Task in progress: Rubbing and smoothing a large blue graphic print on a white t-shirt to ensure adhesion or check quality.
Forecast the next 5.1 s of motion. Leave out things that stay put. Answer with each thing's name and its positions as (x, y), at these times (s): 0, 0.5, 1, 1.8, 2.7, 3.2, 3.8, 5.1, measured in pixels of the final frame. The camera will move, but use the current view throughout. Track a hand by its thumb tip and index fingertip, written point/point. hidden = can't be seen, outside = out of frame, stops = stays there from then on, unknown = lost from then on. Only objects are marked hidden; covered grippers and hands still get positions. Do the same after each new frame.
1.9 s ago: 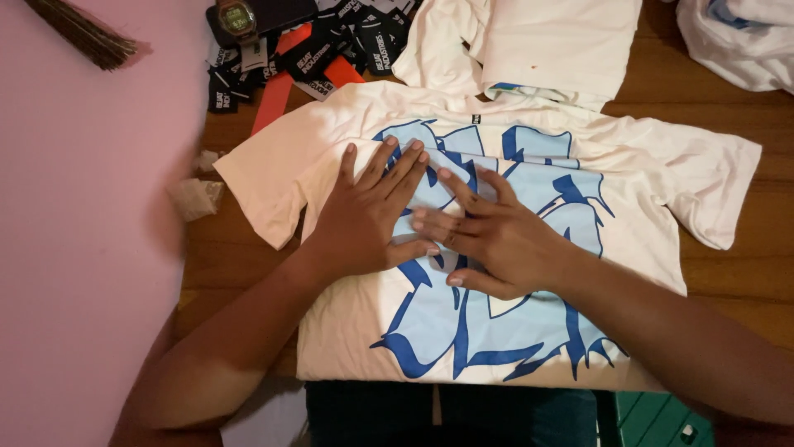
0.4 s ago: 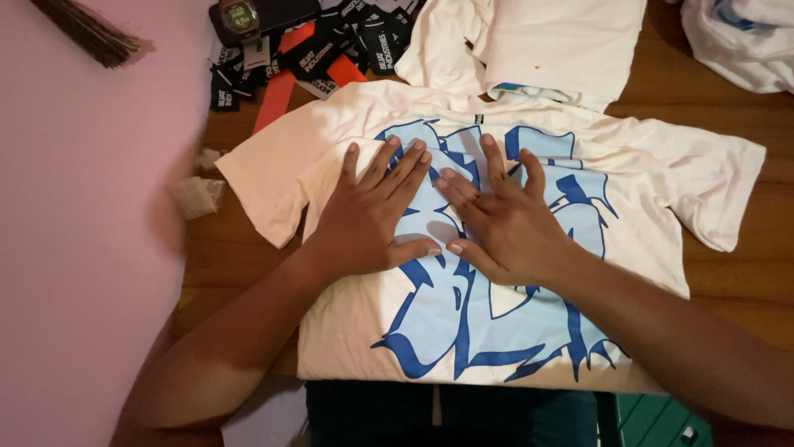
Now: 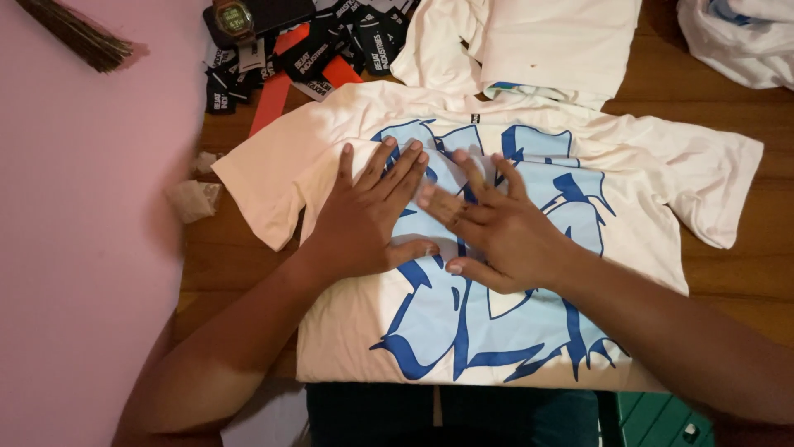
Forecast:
loop of clear adhesive tape: (443, 206) (438, 220) (440, 210) (451, 196) (440, 223) (497, 151) (508, 179) (482, 199)
left hand: (434, 247)/(426, 166) (436, 247)/(427, 160) (434, 245)/(426, 163) (436, 250)/(426, 163) (436, 255)/(425, 160) (455, 272)/(464, 191) (454, 256)/(459, 185) (455, 255)/(445, 173)
right hand: (446, 266)/(427, 208) (445, 283)/(420, 222) (446, 271)/(427, 212) (451, 252)/(436, 194) (455, 286)/(423, 226) (501, 199)/(477, 145) (497, 239)/(492, 176) (488, 254)/(463, 195)

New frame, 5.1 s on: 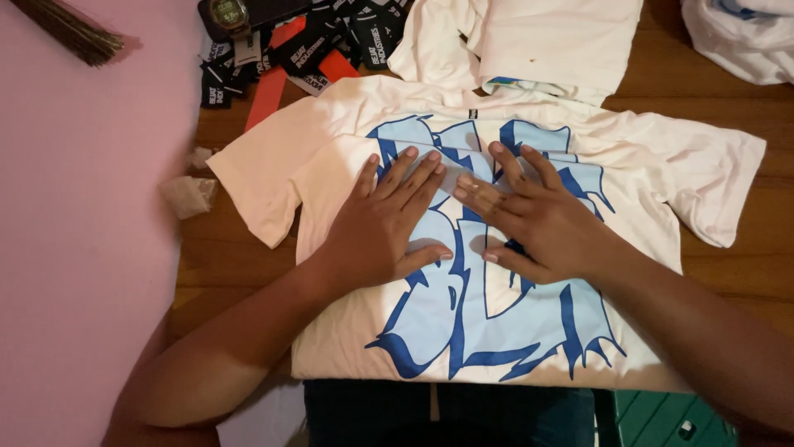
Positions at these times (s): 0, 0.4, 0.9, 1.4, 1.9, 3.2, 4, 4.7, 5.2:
loop of clear adhesive tape: (479, 196) (472, 229) (473, 203) (472, 207) (473, 207) (484, 189) (481, 198) (474, 209) (470, 213)
left hand: (452, 252)/(442, 170) (449, 252)/(442, 169) (451, 252)/(441, 169) (450, 252)/(443, 170) (450, 253)/(443, 170) (450, 253)/(442, 171) (449, 255)/(444, 172) (452, 259)/(444, 170) (452, 269)/(444, 173)
right hand: (484, 252)/(460, 191) (493, 287)/(450, 232) (484, 260)/(455, 198) (492, 267)/(456, 206) (494, 266)/(459, 206) (483, 243)/(467, 178) (488, 249)/(463, 192) (483, 267)/(456, 205) (489, 275)/(459, 212)

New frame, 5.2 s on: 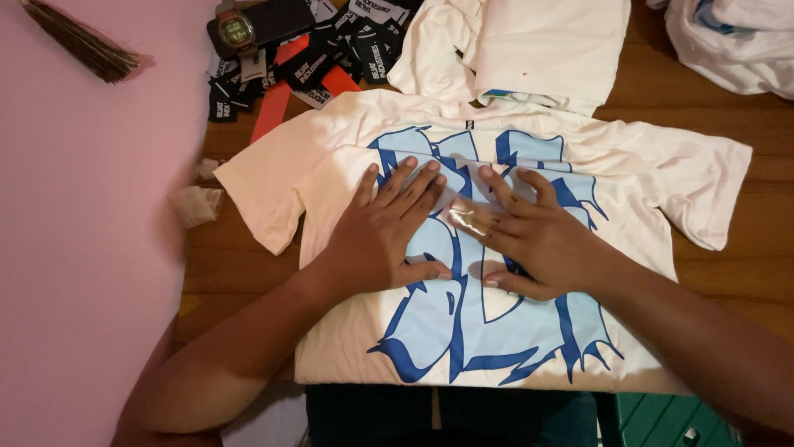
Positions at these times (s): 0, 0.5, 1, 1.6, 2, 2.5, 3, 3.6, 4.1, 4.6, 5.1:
loop of clear adhesive tape: (468, 219) (466, 224) (466, 228) (472, 220) (502, 187) (514, 180) (497, 214) (496, 214) (514, 190) (494, 216) (494, 203)
left hand: (451, 274)/(442, 181) (450, 272)/(442, 179) (449, 272)/(441, 178) (450, 273)/(444, 180) (447, 274)/(443, 184) (489, 264)/(481, 173) stops
right hand: (487, 279)/(457, 218) (488, 282)/(450, 228) (489, 281)/(451, 231) (486, 268)/(455, 214) (490, 251)/(483, 210) (492, 269)/(498, 195) (498, 268)/(483, 217) (497, 269)/(478, 216) (499, 271)/(490, 199) (497, 271)/(480, 220) (498, 273)/(488, 221)

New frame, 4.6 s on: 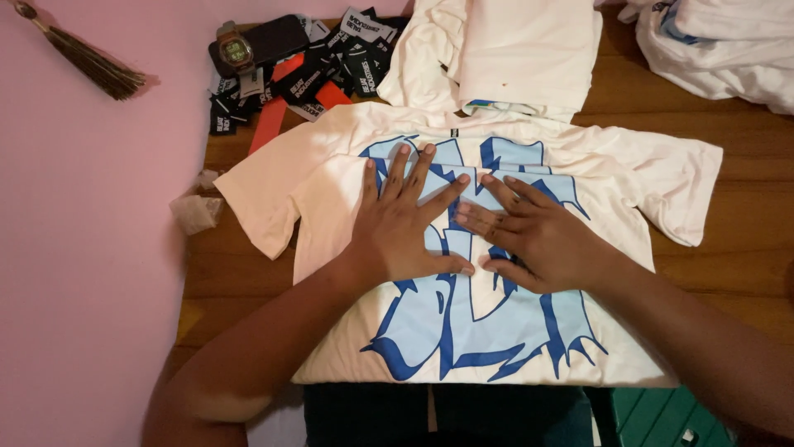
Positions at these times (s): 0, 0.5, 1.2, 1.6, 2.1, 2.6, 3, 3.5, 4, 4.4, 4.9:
loop of clear adhesive tape: (478, 219) (478, 207) (470, 224) (485, 193) (476, 217) (492, 189) (480, 204) (481, 211) (482, 200) (482, 210) (501, 187)
right hand: (482, 271)/(464, 223) (483, 274)/(473, 225) (480, 275)/(463, 236) (482, 273)/(468, 209) (481, 272)/(461, 221) (482, 270)/(470, 195) (484, 266)/(465, 209) (481, 265)/(464, 212) (480, 267)/(464, 206) (483, 263)/(469, 216) (489, 265)/(477, 193)

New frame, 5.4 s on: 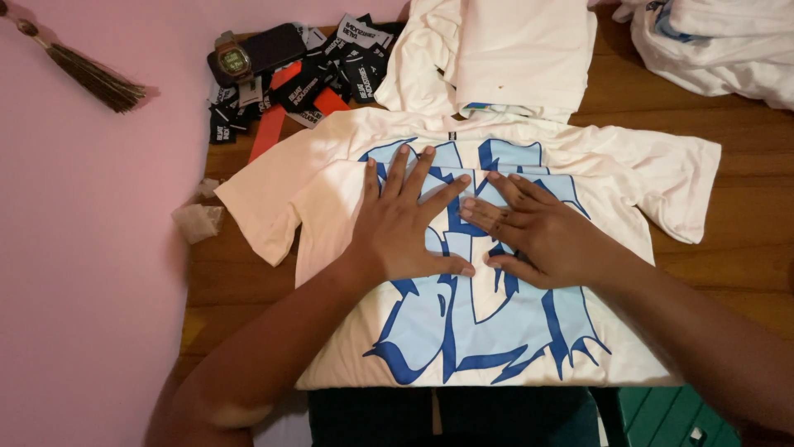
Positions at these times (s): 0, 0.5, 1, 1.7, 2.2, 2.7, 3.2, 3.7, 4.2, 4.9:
loop of clear adhesive tape: (483, 215) (480, 215) (479, 216) (500, 195) (498, 201) (502, 196) (499, 207) (495, 213) (488, 220) (482, 221)
right hand: (487, 266)/(466, 217) (485, 267)/(463, 217) (486, 266)/(467, 222) (502, 266)/(486, 199) (501, 260)/(482, 202) (498, 262)/(489, 207) (496, 264)/(486, 212) (499, 270)/(473, 216) (491, 276)/(470, 225) (490, 272)/(468, 225)

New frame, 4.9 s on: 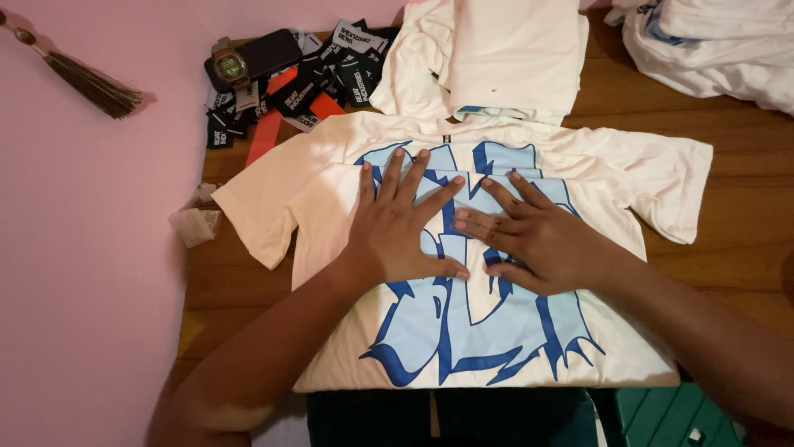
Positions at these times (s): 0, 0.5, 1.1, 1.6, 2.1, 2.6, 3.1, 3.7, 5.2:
loop of clear adhesive tape: (476, 223) (492, 191) (482, 214) (502, 187) (491, 203) (536, 171) (512, 210) (521, 197) (535, 200)
right hand: (485, 274)/(462, 227) (487, 275)/(472, 204) (485, 273)/(466, 217) (489, 269)/(484, 187) (486, 265)/(474, 203) (506, 247)/(519, 160) (513, 268)/(491, 211) (521, 262)/(506, 203) (540, 258)/(518, 194)

